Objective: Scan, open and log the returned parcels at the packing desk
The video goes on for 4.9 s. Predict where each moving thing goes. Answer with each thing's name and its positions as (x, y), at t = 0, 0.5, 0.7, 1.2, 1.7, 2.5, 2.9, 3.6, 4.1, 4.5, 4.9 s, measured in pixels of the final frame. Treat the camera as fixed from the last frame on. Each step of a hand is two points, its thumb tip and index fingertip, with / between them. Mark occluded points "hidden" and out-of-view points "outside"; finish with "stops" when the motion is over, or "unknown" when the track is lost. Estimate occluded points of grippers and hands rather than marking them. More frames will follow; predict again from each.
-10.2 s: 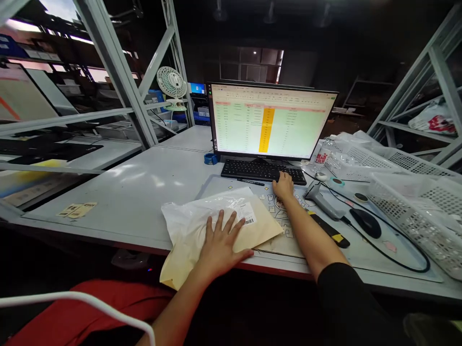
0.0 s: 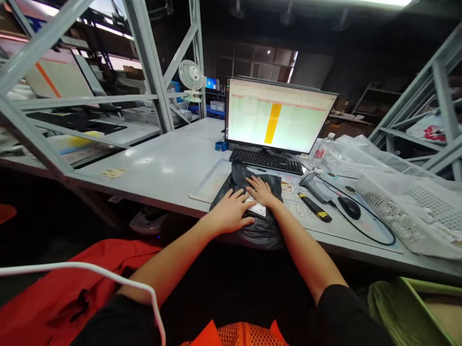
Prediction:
black plastic mailer parcel: (249, 204) (245, 201) (247, 203) (243, 204) (249, 201) (245, 198) (249, 202) (247, 206) (228, 190) stops
grey barcode scanner: (315, 186) (315, 186) (315, 186) (315, 186) (315, 186) (314, 182) (306, 175) (305, 175) (321, 187) stops
left hand: (257, 221)/(261, 203) (267, 224)/(268, 207) (268, 226)/(268, 208) (266, 229)/(269, 213) (245, 219)/(238, 193) (275, 225)/(269, 203) (279, 227)/(273, 208) (270, 257)/(276, 218) (229, 217)/(241, 200) stops
right hand: (247, 186)/(246, 178) (249, 176)/(249, 170) (244, 179)/(244, 170) (240, 176)/(238, 170) (258, 219)/(261, 198) (315, 192)/(322, 188) (303, 183)/(308, 184) (303, 182)/(307, 182) (287, 172)/(291, 166) (275, 170)/(281, 164) (275, 169)/(281, 162)

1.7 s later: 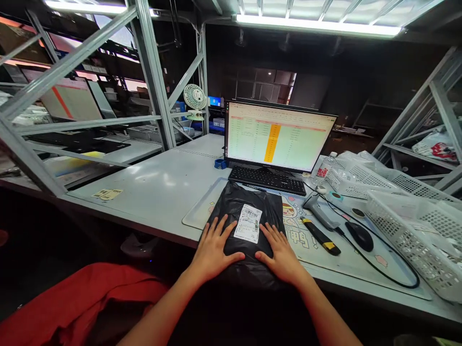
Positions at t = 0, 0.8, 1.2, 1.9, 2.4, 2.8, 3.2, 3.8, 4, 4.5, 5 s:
black plastic mailer parcel: (247, 229) (242, 227) (246, 231) (244, 235) (224, 216) (225, 215) (224, 217) (212, 202) (202, 194) (237, 225) (242, 224)
grey barcode scanner: (320, 210) (318, 205) (309, 198) (308, 198) (325, 213) stops
black and yellow utility knife: (320, 236) (320, 236) (320, 236) (320, 236) (320, 236) (320, 236) (320, 236) (320, 236) (320, 236) (313, 224) (306, 210)
left hand: (241, 251)/(235, 220) (275, 262)/(269, 233) (280, 264)/(273, 238) (269, 302)/(276, 252) (223, 249)/(238, 228) (221, 251)/(236, 229) (223, 248)/(237, 229) (199, 217)/(203, 212) (154, 199)/(161, 210) (211, 201)/(201, 192) (231, 207)/(232, 207)
right hand: (256, 252)/(260, 225) (319, 217)/(327, 212) (305, 207)/(311, 208) (305, 206)/(310, 206) (288, 194)/(292, 187) (276, 190)/(282, 184) (275, 190)/(282, 181) (275, 190)/(280, 184) (275, 190)/(280, 185) (292, 199)/(292, 196) (305, 215)/(301, 206)

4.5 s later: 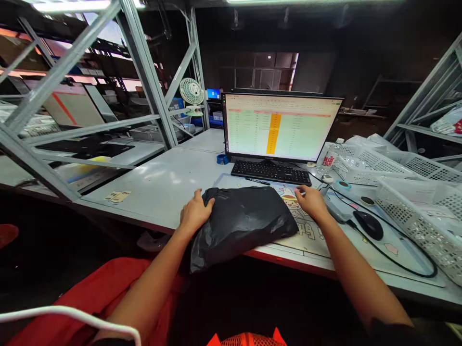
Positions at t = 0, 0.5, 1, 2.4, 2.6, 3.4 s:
black plastic mailer parcel: (242, 221) (246, 220) (246, 223) (248, 216) (265, 241) (243, 230)
black and yellow utility knife: (319, 217) (309, 204) (297, 199) (323, 222) stops
left hand: (213, 200)/(204, 191) (234, 204)/(235, 205) (235, 209)/(238, 210) (233, 171)/(230, 175) (189, 164)/(186, 170) (229, 216)/(221, 201)
right hand: (296, 192)/(296, 189) (310, 209)/(305, 199) (292, 203)/(290, 196) (245, 236)/(254, 248) (266, 286)/(280, 305) (252, 249)/(264, 255)

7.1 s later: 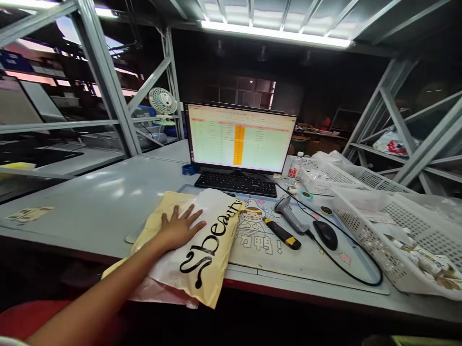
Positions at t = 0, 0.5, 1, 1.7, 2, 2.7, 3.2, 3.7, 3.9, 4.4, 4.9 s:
grey barcode scanner: (291, 213) (291, 213) (291, 213) (291, 213) (291, 213) (291, 213) (291, 213) (291, 213) (287, 208) (272, 216) (279, 209)
white and yellow bag marked 0749: (202, 242) (198, 240) (198, 236) (234, 236) (264, 194) (210, 217) (196, 222) (203, 227) (204, 226) (204, 226) (186, 229)
white and yellow bag with small label: (155, 235) (155, 235) (155, 235) (159, 223) (118, 242) stops
left hand: (203, 219)/(201, 209) (203, 218)/(200, 209) (199, 219)/(194, 210) (163, 223)/(163, 208) (182, 222)/(190, 201) (171, 206)/(174, 212) (229, 225)/(230, 211) (238, 257)/(230, 225) (238, 258)/(230, 225) (238, 259)/(229, 225) (218, 268)/(219, 235)

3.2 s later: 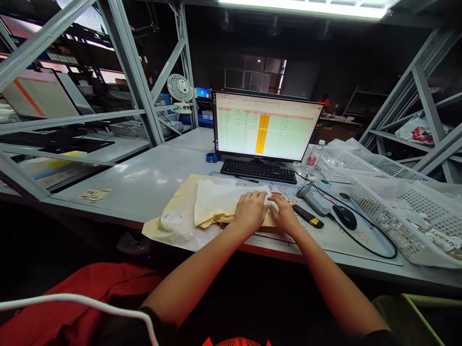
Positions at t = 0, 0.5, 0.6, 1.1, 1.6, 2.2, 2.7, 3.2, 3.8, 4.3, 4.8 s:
grey barcode scanner: (313, 199) (313, 199) (310, 193) (302, 199) (303, 194) (310, 199) (310, 199) (310, 199) (311, 199) (316, 198) (318, 197)
white and yellow bag marked 0749: (235, 204) (239, 208) (240, 207) (240, 207) (236, 207) (244, 211) stops
white and yellow bag with small label: (180, 215) (180, 215) (180, 215) (180, 215) (180, 215) (161, 212) (207, 203) (250, 194) (243, 205) (251, 216) (228, 220)
left hand: (265, 206)/(263, 195) (270, 233)/(260, 208) (270, 234)/(260, 207) (270, 234)/(259, 208) (263, 239)/(260, 213) (125, 232)/(136, 222) unknown
right hand: (272, 209)/(266, 201) (286, 208)/(285, 198) (305, 198)/(311, 191) (303, 209)/(308, 210) (305, 202)/(309, 201) (310, 206)/(315, 200) (310, 206)/(315, 200) (310, 206)/(315, 200) (310, 207)/(316, 200) (316, 207)/(320, 204) (316, 203)/(322, 202)

